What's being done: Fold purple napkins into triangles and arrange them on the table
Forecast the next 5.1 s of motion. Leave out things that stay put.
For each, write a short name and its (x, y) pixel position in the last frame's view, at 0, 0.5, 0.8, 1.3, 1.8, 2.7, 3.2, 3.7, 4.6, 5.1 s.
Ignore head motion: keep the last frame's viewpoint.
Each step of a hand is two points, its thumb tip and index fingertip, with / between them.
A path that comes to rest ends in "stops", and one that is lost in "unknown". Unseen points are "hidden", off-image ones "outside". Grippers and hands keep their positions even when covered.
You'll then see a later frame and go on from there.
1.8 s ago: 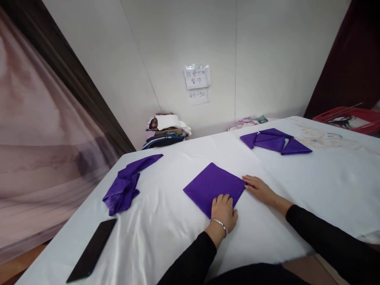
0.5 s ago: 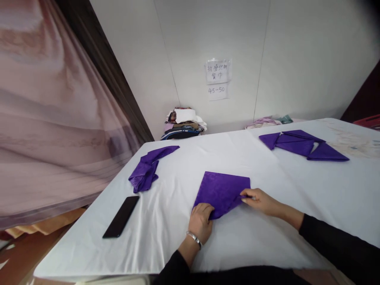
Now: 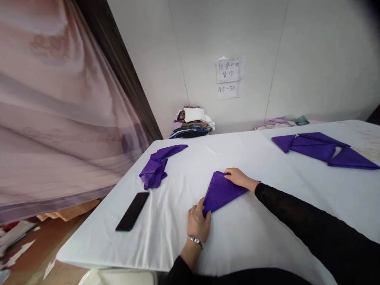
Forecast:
left hand: (206, 212)/(204, 199) (203, 215)/(203, 201) (201, 214)/(201, 201) (197, 217)/(200, 203) (196, 214)/(200, 204) (231, 192)/(222, 181) (230, 191)/(221, 181) (228, 195)/(219, 184) (201, 219)/(200, 216) (201, 219)/(200, 215)
right hand: (225, 176)/(224, 178) (222, 177)/(220, 174) (222, 178)/(219, 174) (223, 178)/(220, 173) (222, 177)/(221, 173) (229, 172)/(227, 167) (249, 162)/(244, 162) (228, 187)/(224, 177) (231, 186)/(227, 175) (231, 186)/(226, 175)

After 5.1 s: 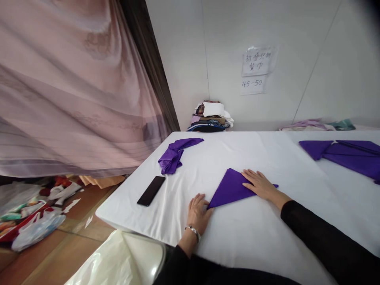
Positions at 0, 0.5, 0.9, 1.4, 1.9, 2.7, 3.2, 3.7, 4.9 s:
left hand: (210, 209)/(210, 206) (209, 207)/(210, 209) (208, 204)/(210, 206) (226, 194)/(225, 189) (244, 190)/(230, 177) (240, 190)/(227, 178) stops
right hand: (244, 185)/(240, 173) (244, 184)/(240, 173) (244, 184)/(240, 173) (244, 184)/(240, 174) (243, 184)/(240, 173) (236, 175)/(233, 167) (234, 171)/(229, 165) (232, 171)/(229, 164) (241, 179)/(239, 169)

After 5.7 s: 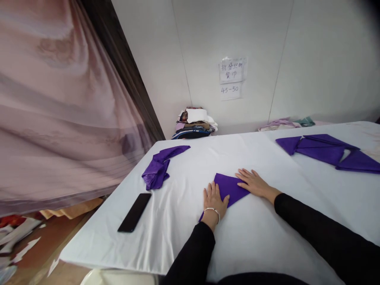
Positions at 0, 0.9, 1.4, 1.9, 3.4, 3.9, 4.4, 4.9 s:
left hand: (228, 195)/(217, 185) (202, 209)/(196, 198) (237, 189)/(228, 177) (216, 188)/(210, 181) (228, 198)/(218, 186) (222, 189)/(223, 182) (217, 185)/(215, 178) (222, 198)/(220, 186)
right hand: (239, 184)/(236, 174) (228, 194)/(224, 182) (230, 193)/(224, 182) unknown

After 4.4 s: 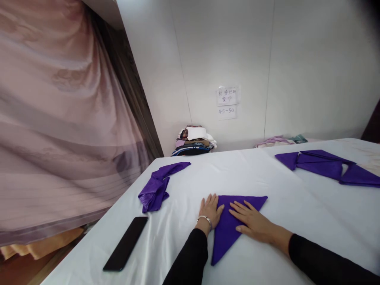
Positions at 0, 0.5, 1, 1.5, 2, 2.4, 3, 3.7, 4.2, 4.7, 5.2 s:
purple cloth napkin: (229, 218) (229, 218) (229, 218) (229, 218) (229, 218) (233, 218) (237, 221) (247, 235) (242, 229) stops
left hand: (222, 204)/(219, 197) (229, 219)/(225, 205) (228, 219)/(224, 205) unknown
right hand: (238, 230)/(228, 211) (243, 220)/(235, 206) (242, 226)/(232, 208) (249, 223)/(241, 206) (253, 215)/(248, 199) (249, 236)/(238, 215) (249, 256)/(236, 232) (254, 238)/(247, 236) (245, 213)/(243, 203) (245, 206)/(243, 195) (245, 207)/(242, 196)

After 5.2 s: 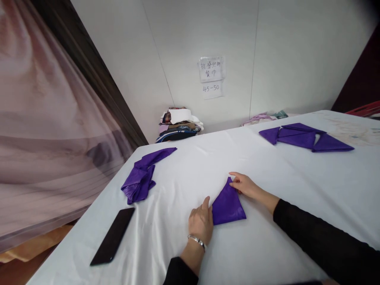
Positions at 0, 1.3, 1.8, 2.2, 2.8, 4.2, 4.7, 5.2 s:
left hand: (208, 208)/(209, 198) (207, 210)/(209, 203) (206, 210)/(208, 204) (202, 216)/(204, 209) (241, 228)/(225, 203) (233, 216)/(223, 197) unknown
right hand: (230, 184)/(227, 175) (231, 182)/(229, 180) (229, 180)/(232, 182) (229, 181)/(231, 182) (225, 221)/(213, 205) (220, 193)/(214, 180) stops

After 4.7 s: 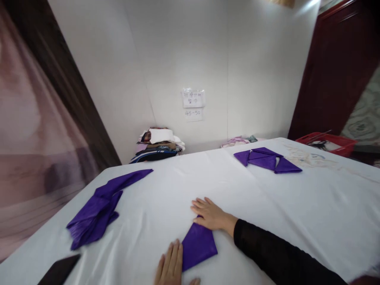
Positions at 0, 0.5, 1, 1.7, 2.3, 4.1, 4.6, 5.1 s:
purple cloth napkin: (198, 245) (201, 244) (198, 237) (204, 235) (200, 223) (194, 228) (197, 229) (200, 230)
right hand: (194, 221)/(191, 208) (197, 219)/(192, 207) (209, 230)/(205, 210) (211, 224)/(207, 211) (204, 206)/(199, 199) (227, 226)/(223, 233) unknown

